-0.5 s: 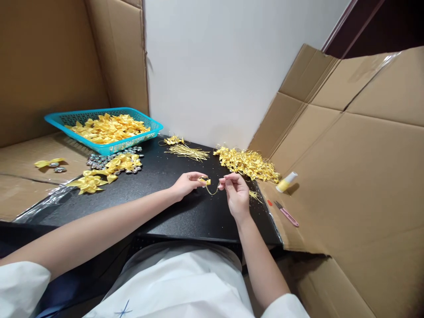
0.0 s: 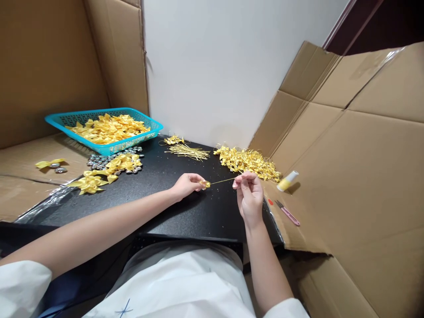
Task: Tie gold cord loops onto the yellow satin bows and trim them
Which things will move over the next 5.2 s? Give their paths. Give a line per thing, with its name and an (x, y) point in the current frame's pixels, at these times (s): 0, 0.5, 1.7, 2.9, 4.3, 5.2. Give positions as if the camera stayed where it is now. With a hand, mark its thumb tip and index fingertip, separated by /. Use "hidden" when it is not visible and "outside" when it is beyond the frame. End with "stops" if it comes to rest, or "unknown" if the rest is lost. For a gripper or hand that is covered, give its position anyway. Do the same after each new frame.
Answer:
yellow satin bow: (206, 185) (209, 185) (212, 188) (214, 188) (217, 188) (216, 191)
gold cord: (222, 181) (223, 187) (216, 191) (210, 179) (212, 183) (211, 187)
left hand: (207, 187)/(205, 183) (209, 188)/(207, 185) (207, 189)/(207, 191) (213, 191)/(208, 188) stops
right hand: (242, 178)/(242, 178) (244, 184)/(241, 184) (231, 187)/(230, 185) (214, 195)/(213, 199) stops

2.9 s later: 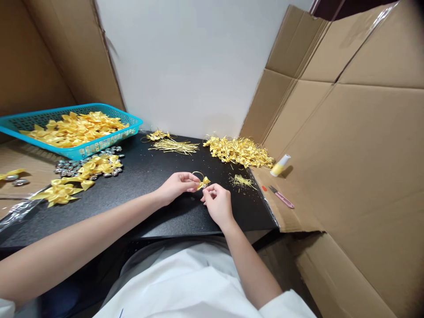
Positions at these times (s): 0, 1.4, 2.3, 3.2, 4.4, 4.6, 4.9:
gold cord: (199, 173) (201, 177) stops

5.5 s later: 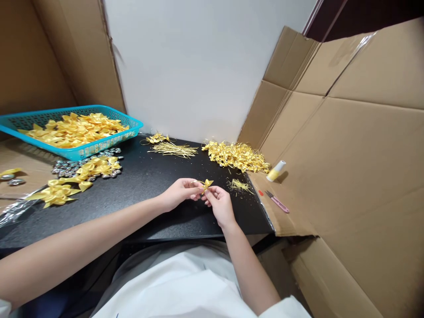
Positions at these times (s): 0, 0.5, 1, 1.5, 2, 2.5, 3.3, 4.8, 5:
yellow satin bow: (207, 185) (200, 177) (201, 181) (201, 183) (203, 184) (201, 186) (200, 185) (197, 180) (195, 179)
gold cord: (201, 183) (202, 186) (196, 190) (202, 179) (199, 189) (200, 190) (215, 177) (199, 167) (197, 168)
left hand: (206, 190)/(203, 193) (200, 183)/(197, 184) (199, 182)/(196, 184) (201, 186)/(200, 188) (201, 187)/(198, 189) (203, 188)/(200, 190) (198, 188)/(197, 189) (197, 183)/(190, 182) (193, 169)/(185, 164)
right hand: (204, 189)/(204, 192) (205, 192)/(204, 193) (203, 188)/(202, 185) (204, 185)/(202, 185) (211, 183)/(208, 185) (207, 182)/(207, 181) (237, 164)/(237, 162) (205, 152)/(205, 148) (204, 156)/(204, 153)

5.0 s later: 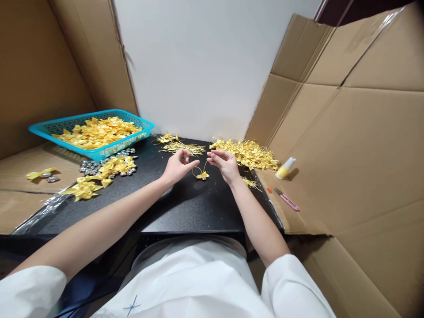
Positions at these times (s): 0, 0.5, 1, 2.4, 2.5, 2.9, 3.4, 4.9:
gold cord: (205, 165) (196, 166) (201, 172) (199, 173) (199, 172) (201, 173) (201, 168) (208, 172)
left hand: (201, 167)/(194, 162) (194, 153)/(194, 159) (205, 171)/(205, 177) (202, 176)/(203, 183) (203, 175)/(204, 183) (205, 176)/(207, 174) (202, 166)/(201, 167) (205, 176)/(204, 177)
right hand: (211, 154)/(211, 151) (198, 167)/(199, 164) (200, 164)/(200, 162) (198, 169)/(199, 168) (198, 170)/(199, 168) (197, 169)/(199, 170) (201, 166)/(203, 167) (209, 160)/(210, 161)

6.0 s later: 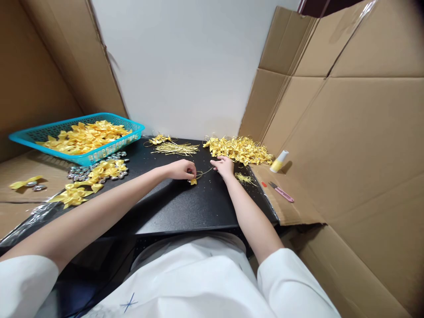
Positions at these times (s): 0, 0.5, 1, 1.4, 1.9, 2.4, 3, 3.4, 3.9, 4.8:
gold cord: (204, 172) (196, 176) (196, 176) (196, 175) (197, 174) (199, 172) (198, 169) (201, 166) stops
pink thread snips: (282, 193) (282, 193) (282, 193) (282, 193) (282, 193) (282, 193) (282, 193) (282, 193) (278, 185) (199, 175)
left hand: (194, 178)/(194, 180) (194, 177)/(193, 179) (190, 178)/(191, 180) (189, 178)/(189, 180) (189, 177)/(190, 180) (190, 176)/(191, 179) (199, 171)/(198, 171) (200, 171)/(197, 174) (200, 171)/(198, 174) (200, 169)/(199, 172)
right hand: (210, 160)/(214, 158) (195, 176)/(196, 177) (197, 174)/(197, 175) (199, 172)/(200, 174) (203, 171)/(204, 173) (205, 168)/(207, 172) (201, 164)/(201, 165) (247, 173)/(252, 170) (279, 185)/(278, 188) (203, 173)/(204, 182)

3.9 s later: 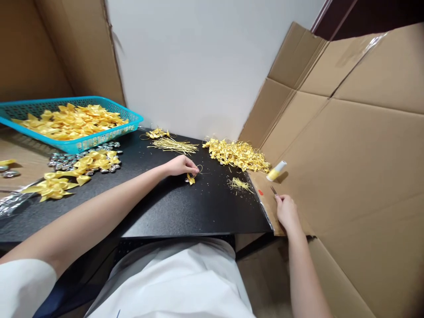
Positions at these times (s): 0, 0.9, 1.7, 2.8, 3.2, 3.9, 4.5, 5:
gold cord: (200, 168) (198, 167) (198, 167) (197, 168) (196, 167) (196, 167) (195, 167) (191, 164)
pink thread snips: (276, 195) (199, 177) (197, 178) (201, 171) (199, 173) (197, 172) (199, 172) (271, 191)
left hand: (199, 173)/(196, 175) (199, 171)/(197, 173) (199, 171)/(197, 173) (199, 165)/(197, 168) (198, 165)/(197, 167) (199, 165)/(197, 167) (198, 162)/(196, 164) (187, 161)/(179, 163)
right hand: (275, 194)/(273, 197) (202, 174)/(201, 184) (200, 175)/(200, 185) (203, 170)/(206, 174) (202, 171)/(205, 175) (199, 171)/(202, 174) (203, 170)/(205, 174) (271, 191)/(273, 195)

